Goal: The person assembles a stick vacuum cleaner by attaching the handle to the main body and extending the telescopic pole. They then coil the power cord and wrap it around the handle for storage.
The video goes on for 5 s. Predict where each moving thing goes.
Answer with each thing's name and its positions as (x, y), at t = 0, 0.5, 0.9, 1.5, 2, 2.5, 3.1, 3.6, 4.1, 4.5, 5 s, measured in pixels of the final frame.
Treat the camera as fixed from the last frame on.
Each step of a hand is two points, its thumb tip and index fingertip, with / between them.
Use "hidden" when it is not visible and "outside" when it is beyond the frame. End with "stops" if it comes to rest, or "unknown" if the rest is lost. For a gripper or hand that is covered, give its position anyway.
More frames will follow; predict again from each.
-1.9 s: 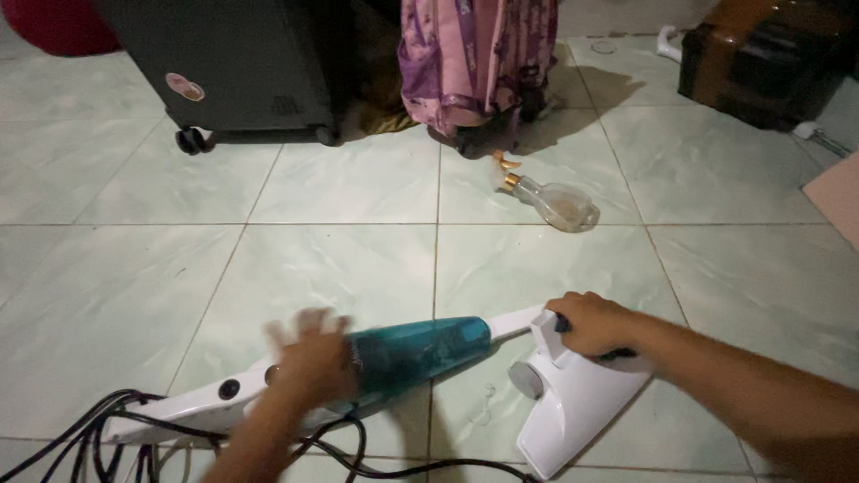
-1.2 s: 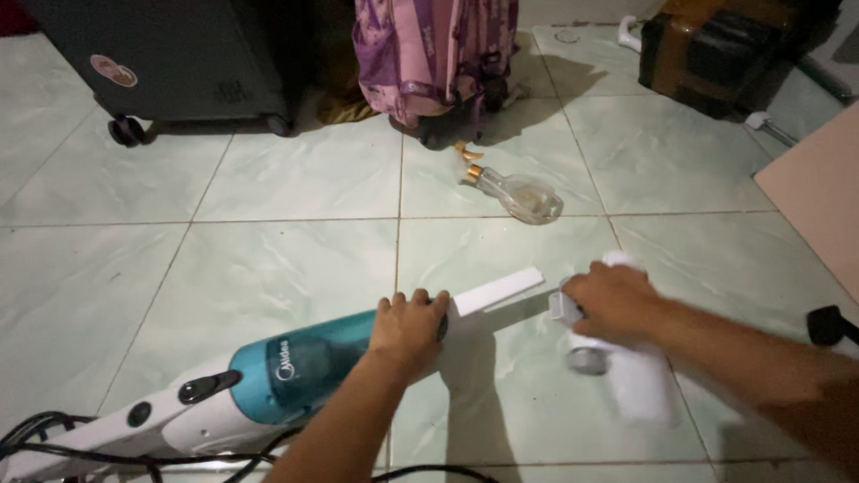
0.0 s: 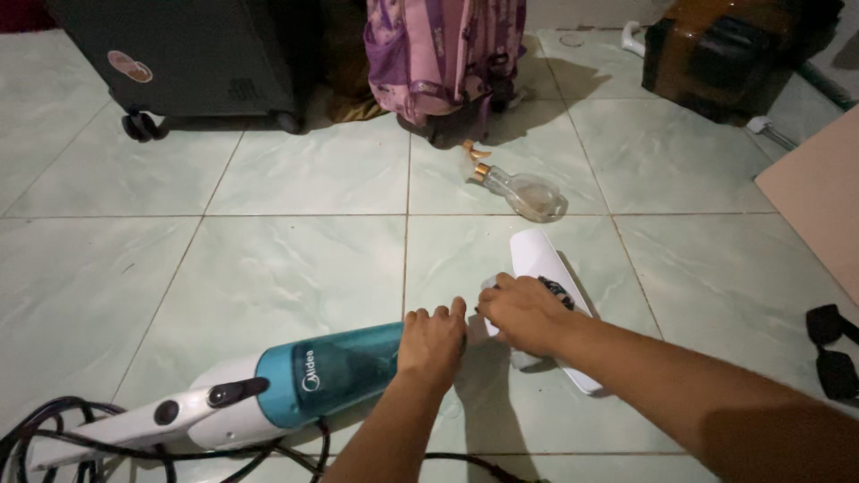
teal and white vacuum body: (309, 377) (311, 381) (378, 379) stops
white vacuum floor head: (553, 306) (585, 321) stops
dark blue patterned cloth: (553, 293) (557, 280) (594, 215) (694, 131) (765, 114) (705, 73) (697, 86) (697, 79) (647, 55) (597, 67) (615, 90)
black-wrapped box of colorful chalks: (727, 56) (727, 56) (727, 56) (727, 56) (727, 56) outside outside stops
metal pole with white handle: (756, 125) (756, 125) (756, 125) (756, 125) (756, 125) (756, 125) (753, 38) (779, 20) outside outside hidden
left hand: (449, 344)/(453, 317) (471, 323)/(455, 278) (572, 199)/(585, 209) (708, 115)/(693, 119) (779, 102)/(762, 97) (720, 75)/(681, 58) (711, 81)/(686, 72) (708, 74)/(697, 66) (661, 45)/(636, 51) (612, 61)/(597, 67) (604, 103)/(604, 23)
right hand: (502, 338)/(492, 318) (547, 227)/(545, 235) (602, 155)/(579, 167) (694, 145)/(679, 112) (788, 112)/(809, 118) (660, 121)/(684, 101) (729, 172)/(739, 179) (747, 173)/(755, 177) (716, 22)/(702, 44) (705, 88)/(673, 135) (635, 152)/(657, 138)

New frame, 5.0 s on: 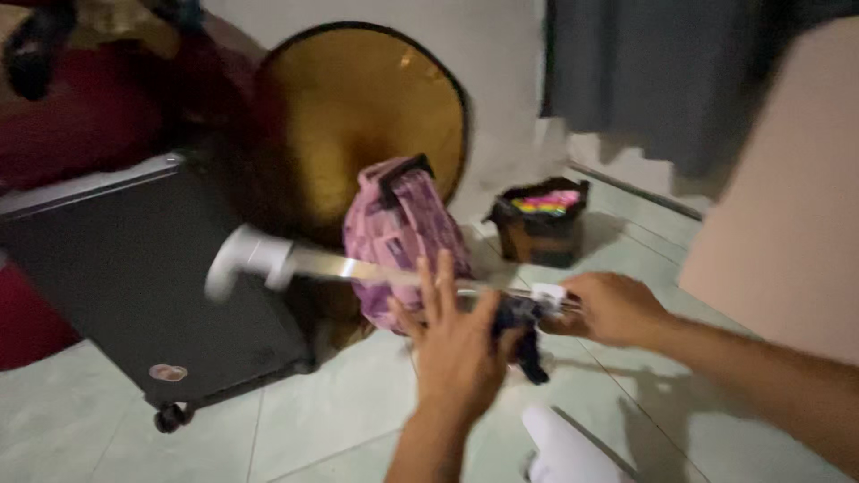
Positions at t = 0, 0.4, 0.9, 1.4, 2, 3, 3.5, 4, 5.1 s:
dark blue patterned cloth: (519, 326) (494, 423) (576, 403) (580, 339) (637, 338) (633, 308) (624, 343) (666, 374) (566, 410)
metal pole with white handle: (389, 275) outside outside (708, 458) (672, 463) (721, 420) (783, 376) (762, 394) (735, 439)
left hand: (517, 334)/(496, 293) (481, 384)/(464, 389) (532, 381)/(546, 399) (598, 407)/(609, 426) (578, 418)/(565, 420) (590, 421)/(566, 441) (605, 452)/(574, 435) (591, 436)/(556, 397) (496, 369)/(540, 353)
right hand: (553, 328)/(562, 310) (528, 412)/(509, 366) (570, 383)/(543, 366) (576, 328)/(585, 326) (614, 309)/(619, 316) (637, 287)/(636, 294) (610, 309)/(614, 320) (567, 379)/(569, 380) (557, 431)/(534, 389)

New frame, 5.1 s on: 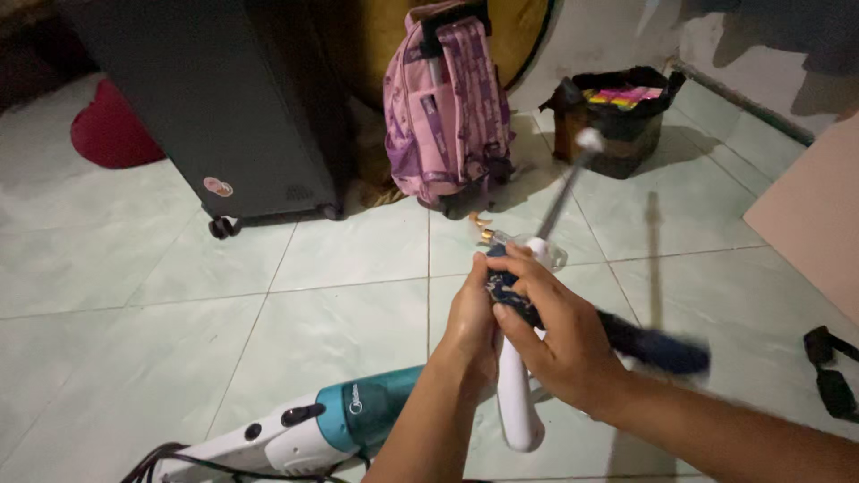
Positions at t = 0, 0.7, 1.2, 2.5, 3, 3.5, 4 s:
teal and white vacuum body: (352, 409) (352, 409) (352, 409) (352, 409) (391, 388) (400, 351) (545, 204)
white vacuum floor head: (540, 382) (540, 382) (540, 382) (540, 382) (540, 382) (560, 365) (588, 340)
dark blue patterned cloth: (517, 293) (524, 293) (570, 341) hidden hidden hidden outside
metal pole with white handle: (561, 201) (474, 187) (496, 168) (419, 312) (367, 370) (419, 308) (566, 195)
black power cord: (168, 466) (168, 466) (168, 466) (168, 466) outside outside hidden
left hand: (477, 255)/(527, 255) (472, 231)/(516, 236) (541, 213)/(529, 216) (173, 374)/(137, 400) (259, 411)/(255, 408) (203, 396)/(205, 397) (498, 118)/(441, 128)
right hand: (499, 306)/(494, 266) (518, 345)/(501, 287) (538, 378)/(565, 299) (340, 333)/(357, 324) (306, 393)/(307, 370) (360, 326)/(360, 292) (499, 196)/(502, 194)

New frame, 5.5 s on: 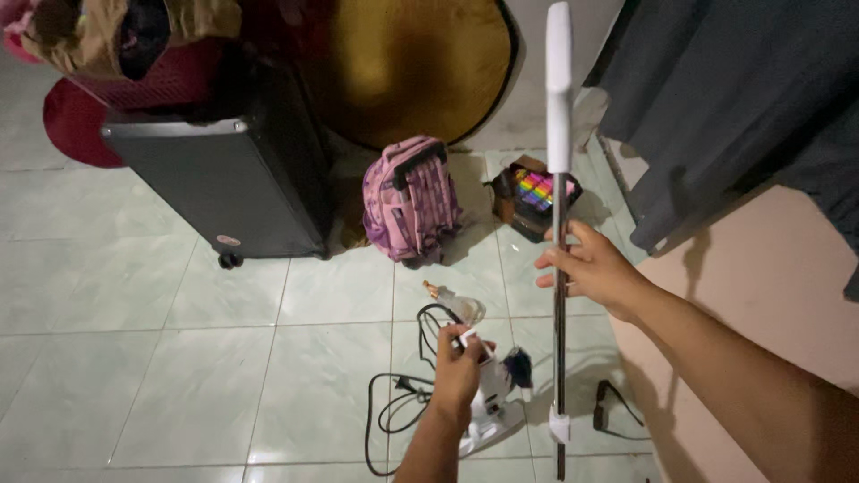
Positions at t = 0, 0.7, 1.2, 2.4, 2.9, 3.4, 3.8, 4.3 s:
teal and white vacuum body: (487, 396) (482, 368) (474, 344) (465, 355) (472, 365) (473, 380) (499, 369) (487, 370)
metal pole with white handle: (560, 282) (554, 133) (507, 104) (400, 178) (427, 170) (447, 168) (525, 137) (670, 102)
left hand: (476, 336)/(473, 333) (466, 307)/(476, 303) (458, 303)/(467, 297) (441, 303)/(459, 303) (448, 308)/(462, 304) (454, 309)/(469, 310) (484, 310)/(488, 303) (541, 306)/(552, 298)
right hand: (552, 253)/(550, 244) (556, 81)/(555, 65) (508, 44)/(504, 23) (381, 157)/(380, 142) (418, 151)/(402, 130) (440, 239)/(444, 224) (491, 290)/(495, 276) (559, 291)/(571, 280)

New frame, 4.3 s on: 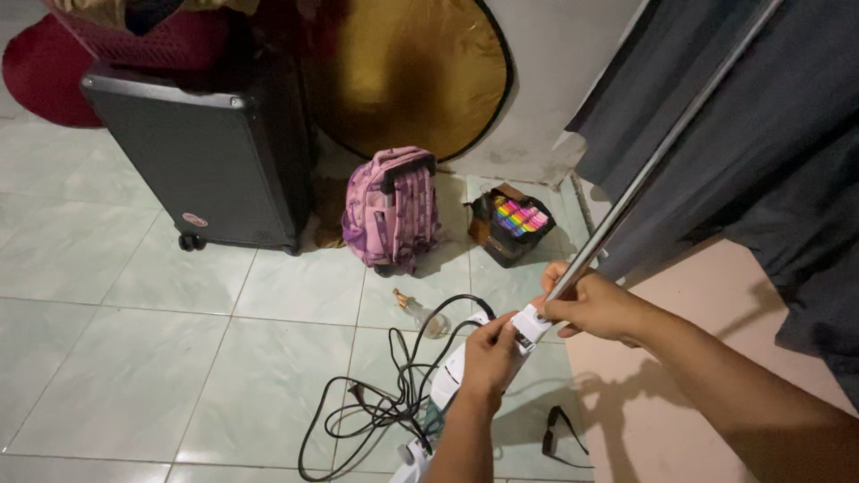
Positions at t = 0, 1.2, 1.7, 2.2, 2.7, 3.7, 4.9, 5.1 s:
teal and white vacuum body: (450, 382) (549, 376) (529, 417) (479, 368) (459, 376) (464, 365) (465, 363) (467, 353)
metal pole with white handle: (664, 148) (702, 178) (699, 190) (642, 168) (641, 178) (612, 188) (594, 188) (594, 184)
black power cord: (383, 402) (414, 403) (415, 391) stops
left hand: (513, 324)/(523, 318) (535, 329)/(518, 281) (550, 376)/(550, 361) (545, 324)/(531, 333) (521, 330)/(514, 340) (527, 303)/(515, 329) (524, 297)/(521, 315) (525, 289)/(519, 313)
right hand: (537, 309)/(549, 301) (586, 314)/(589, 301) (598, 320)/(593, 308) (561, 288)/(557, 279) (543, 303)/(542, 294) (545, 296)/(530, 287) (532, 290)/(531, 288) (534, 275)/(529, 274)

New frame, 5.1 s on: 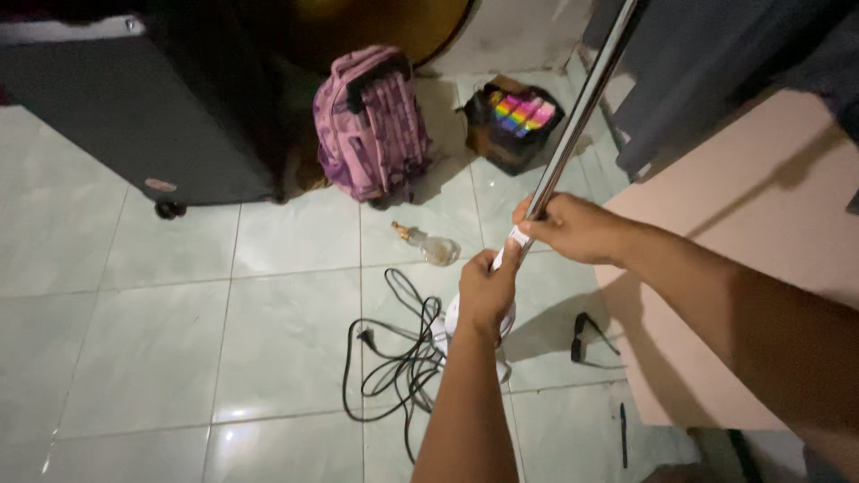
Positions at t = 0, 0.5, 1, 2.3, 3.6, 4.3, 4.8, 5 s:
teal and white vacuum body: (456, 322) (453, 321) (461, 327) (548, 327) (463, 380) stops
white vacuum floor head: (450, 349) (450, 349) (450, 349) outside outside stops
metal pole with white handle: (584, 107) (576, 112) (573, 94) outside (549, 47) (504, 48) (484, 53) (461, 64)
black power cord: (396, 360) (396, 360) (396, 360) (395, 434) outside outside outside outside
left hand: (514, 244)/(512, 270) (509, 243)/(506, 274) (514, 258)/(495, 266) (416, 315)/(398, 320) (386, 387)/(380, 392) (382, 398)/(375, 404) (385, 405)/(378, 411) (388, 406)/(380, 410)
right hand: (522, 227)/(517, 227) (518, 232)/(515, 233) (518, 226)/(512, 223) (526, 194)/(590, 148) (485, 286)/(486, 256) (472, 292)/(472, 265) (465, 298)/(464, 265) (461, 304)/(461, 271)

